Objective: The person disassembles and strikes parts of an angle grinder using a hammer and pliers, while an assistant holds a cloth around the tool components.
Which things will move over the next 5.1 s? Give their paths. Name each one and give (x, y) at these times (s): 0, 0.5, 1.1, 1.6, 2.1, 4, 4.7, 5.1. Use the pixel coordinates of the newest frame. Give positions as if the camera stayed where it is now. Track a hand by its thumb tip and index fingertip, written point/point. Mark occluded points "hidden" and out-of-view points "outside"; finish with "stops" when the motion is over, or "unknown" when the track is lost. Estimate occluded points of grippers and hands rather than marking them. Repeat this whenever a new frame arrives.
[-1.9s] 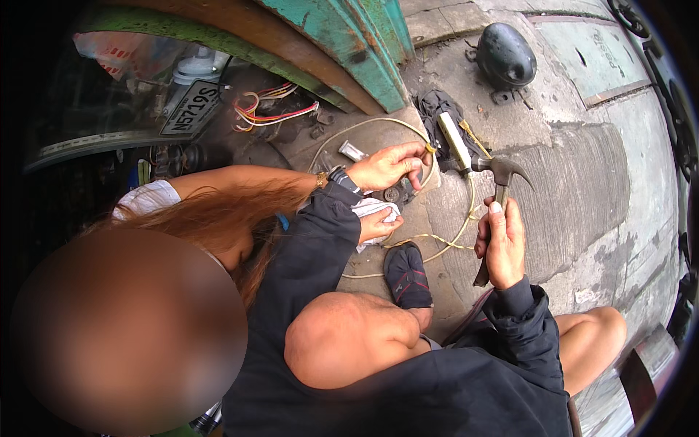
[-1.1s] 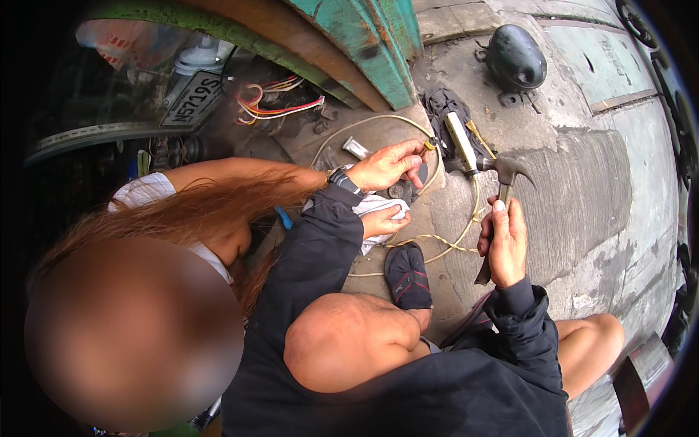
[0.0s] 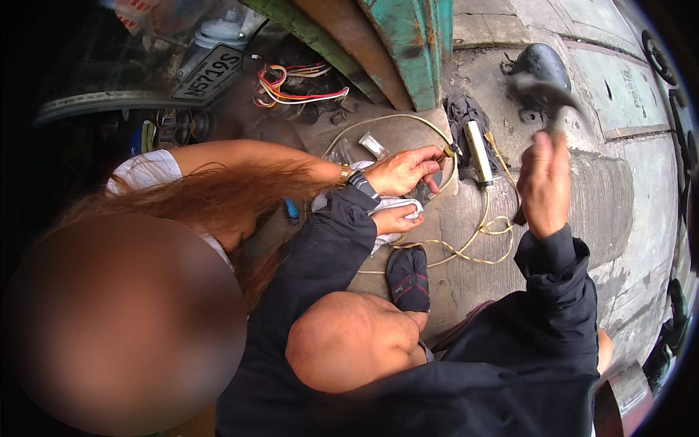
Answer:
claw hammer: (548, 137) (520, 151) (495, 162) (552, 104) (482, 151) (469, 129) (534, 221) (526, 221)
yellow-and-black screwdriver: (442, 156) (435, 156) (433, 153) (430, 152) (437, 157) (428, 149) (443, 162) (442, 164)
right hand: (525, 138)/(517, 150) (514, 141)/(512, 152) (513, 145)/(511, 152) (542, 99)/(541, 114) (496, 121)/(498, 133) (464, 139)/(473, 150) (532, 220)/(524, 223) (522, 220)/(513, 225)

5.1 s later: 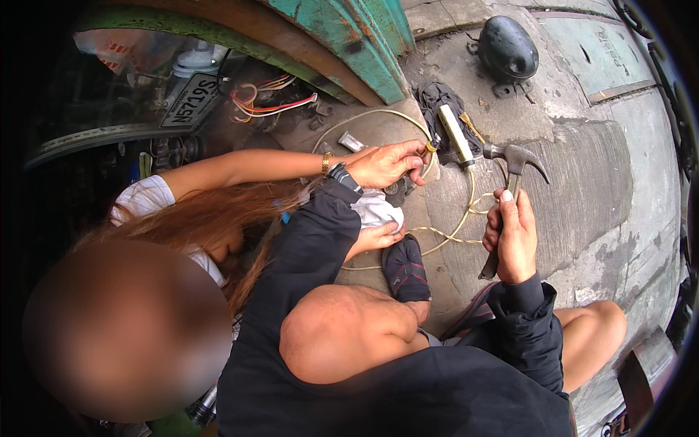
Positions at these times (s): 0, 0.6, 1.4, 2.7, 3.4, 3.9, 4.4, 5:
claw hammer: (510, 193) (507, 187) (531, 137) (527, 121) (468, 145) (489, 190) (449, 239) (439, 219)
yellow-and-black screwdriver: (424, 151) (406, 143) (423, 155) (409, 151) (405, 149) (355, 134) (345, 183) (369, 156)
left hand: (421, 160)/(426, 164) (411, 153)/(419, 155) (419, 165)/(424, 167) (412, 162)/(415, 168) (413, 165)/(416, 170) (374, 150)/(376, 145) (363, 201)/(352, 178) (378, 176)/(375, 164)
right hand: (506, 192)/(498, 199) (508, 185)/(496, 187) (517, 136)/(516, 139) (526, 110)/(522, 122) (464, 151)/(466, 161) (478, 195)/(483, 202) (451, 249)/(456, 236) (425, 218)/(432, 206)

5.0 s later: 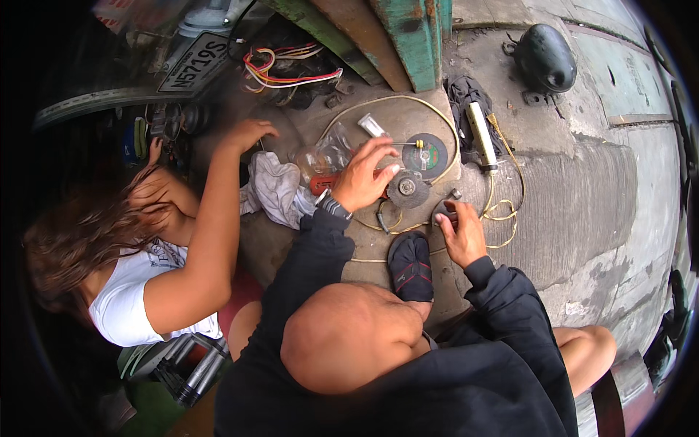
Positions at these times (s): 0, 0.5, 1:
left hand: (397, 168)/(394, 154) (397, 224)/(398, 165) (398, 209)/(390, 172)
right hand: (440, 218)/(448, 206) (419, 191)/(422, 194) (437, 167)/(435, 171)

